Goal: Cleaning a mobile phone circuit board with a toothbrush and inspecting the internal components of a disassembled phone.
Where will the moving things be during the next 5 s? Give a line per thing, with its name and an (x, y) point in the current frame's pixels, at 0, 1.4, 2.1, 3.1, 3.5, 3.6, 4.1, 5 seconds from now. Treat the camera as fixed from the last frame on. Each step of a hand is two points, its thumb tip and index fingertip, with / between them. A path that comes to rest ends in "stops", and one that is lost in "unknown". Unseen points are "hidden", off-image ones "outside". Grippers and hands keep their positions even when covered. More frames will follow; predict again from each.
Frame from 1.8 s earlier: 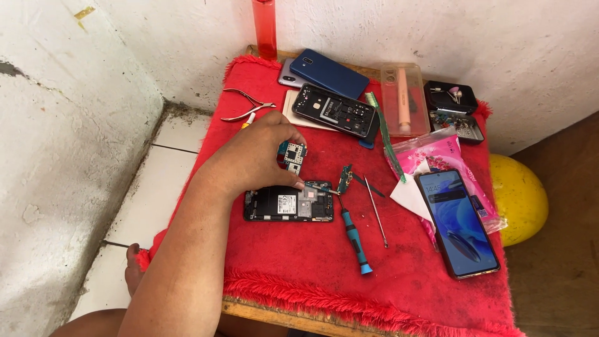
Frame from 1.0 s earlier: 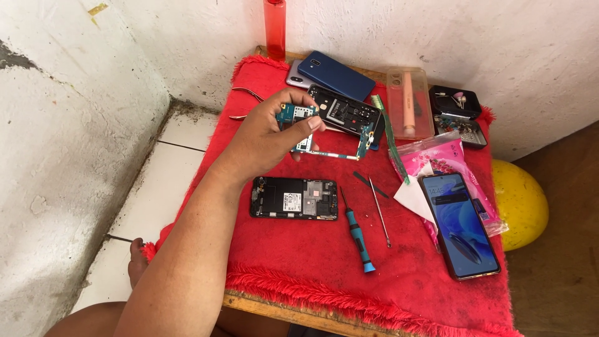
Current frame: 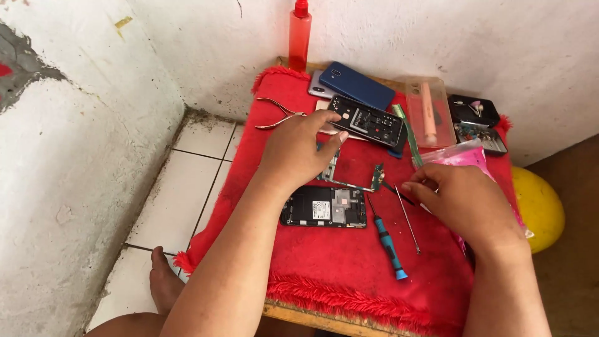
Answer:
blue phone circuit board: (328, 167) (325, 165) (331, 173) (342, 169) (358, 171) (363, 170) (372, 154) (386, 139)
red spray bottle: (299, 37) (299, 37) (301, 12) (304, 167) (321, 158) (322, 165) (347, 148) (352, 146)
left hand: (341, 138)/(334, 120) (293, 129)/(293, 113) (316, 22)/outside (308, 185)/(324, 138) (356, 196)/(351, 117) (361, 201)/(361, 122) (362, 186)/(373, 114) (341, 164)/(370, 127)
right hand: (414, 187)/(419, 188) (394, 179)/(389, 169) (388, 188)/(392, 185) (383, 186)/(384, 177) (392, 162)/(392, 155) (398, 159)/(399, 157) (382, 164)/(378, 166) (391, 146)/(391, 147)

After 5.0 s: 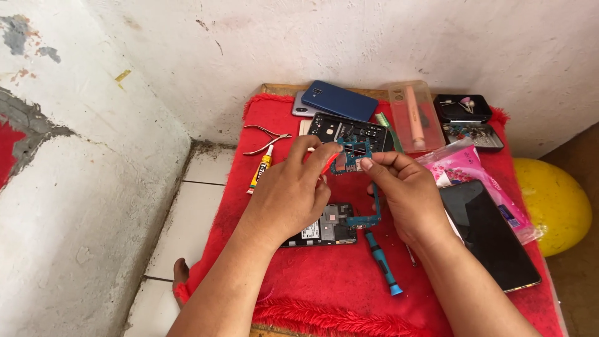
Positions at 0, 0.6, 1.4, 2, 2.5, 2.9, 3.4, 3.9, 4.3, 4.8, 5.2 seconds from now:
blue phone circuit board: (352, 157) (351, 159) (399, 128) (341, 187) (347, 183) stops
red spray bottle: (327, 166) hidden hidden (275, 66) stops
pink electric brush wand: (414, 115) (414, 115) (414, 115) (414, 115) (414, 115) (414, 115) (414, 115) (414, 115) (414, 115) (414, 115) (479, 76)
left hand: (316, 185)/(337, 147) (329, 187)/(358, 138) (339, 208)/(381, 176) (287, 67)/(275, 36) (267, 56)/(260, 21) (272, 46)/(242, 8) (213, 301)/(208, 291) (348, 187)/(363, 167) (357, 171)/(358, 160) (354, 171)/(355, 161) (355, 167)/(353, 157)
right hand: (366, 160)/(369, 160) (366, 167)/(358, 158) (414, 146)/(412, 133) (364, 181)/(356, 173) (369, 182)/(359, 172) (371, 183)/(365, 174) (441, 157)/(445, 139) (432, 156)/(442, 120) (424, 153)/(433, 115) (418, 144)/(430, 143) (490, 106)/(500, 100)

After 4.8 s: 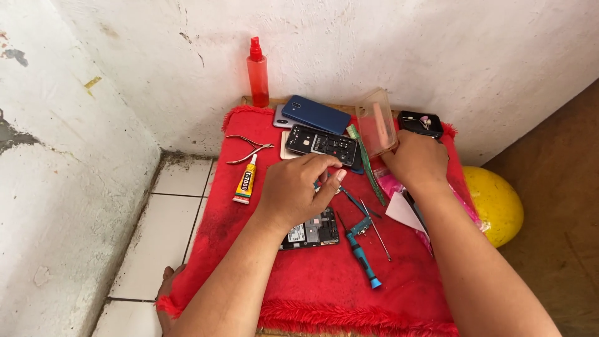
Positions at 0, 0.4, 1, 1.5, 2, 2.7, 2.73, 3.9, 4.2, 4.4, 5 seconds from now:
blue phone circuit board: (332, 188) (332, 188) (332, 188) (332, 188) (331, 190) (309, 154) (304, 155) (320, 162) stops
pink electric brush wand: (381, 125) (436, 96) (403, 166) (429, 158) (411, 159) (420, 157) (420, 157) (424, 144) (419, 144) (415, 146) (383, 175)
left hand: (339, 174)/(339, 166) (340, 171)/(337, 163) (354, 180)/(360, 167) (305, 165)/(299, 171) (329, 205)/(313, 181) (311, 155)/(306, 146) (305, 152)/(302, 145) (293, 148)/(322, 154) (292, 147)/(334, 147) (292, 149)/(326, 145) (295, 149)/(339, 142)
right hand: (388, 153)/(397, 152) (445, 121)/(452, 116) (379, 158)/(360, 152) (410, 148)/(401, 142) (398, 150)/(400, 145) (402, 151)/(407, 137) (401, 151)/(407, 136) (404, 160)/(407, 144) (403, 164)/(404, 147) (399, 163)/(401, 148) (366, 182)/(362, 163)

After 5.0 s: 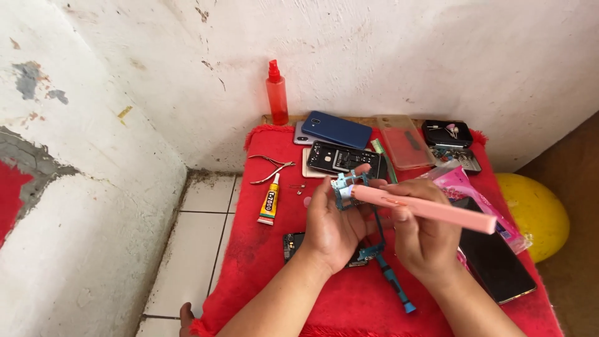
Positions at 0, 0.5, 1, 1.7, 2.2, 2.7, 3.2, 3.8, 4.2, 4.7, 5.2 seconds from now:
blue phone circuit board: (348, 190) (356, 200) (362, 201) (357, 199) (407, 162) (405, 168) (345, 170) (345, 181) stops
pink electric brush wand: (421, 208) (415, 204) (411, 208) (420, 204) (465, 178) (442, 192) (435, 197) (422, 202) stops
left hand: (324, 173)/(368, 163) (344, 181)/(381, 172) (351, 185)/(380, 172) (321, 174)/(356, 165) (354, 176)/(352, 160) (376, 187)/(377, 175) (319, 163)/(325, 154) (322, 166)/(324, 157) stops
right hand: (401, 211)/(395, 190) (388, 200)/(389, 189) (383, 205)/(388, 190) (393, 198)/(398, 181) (426, 169)/(455, 162) (409, 182)/(435, 173) (426, 189)/(422, 178) (407, 185)/(407, 197) (403, 187)/(405, 196) stops

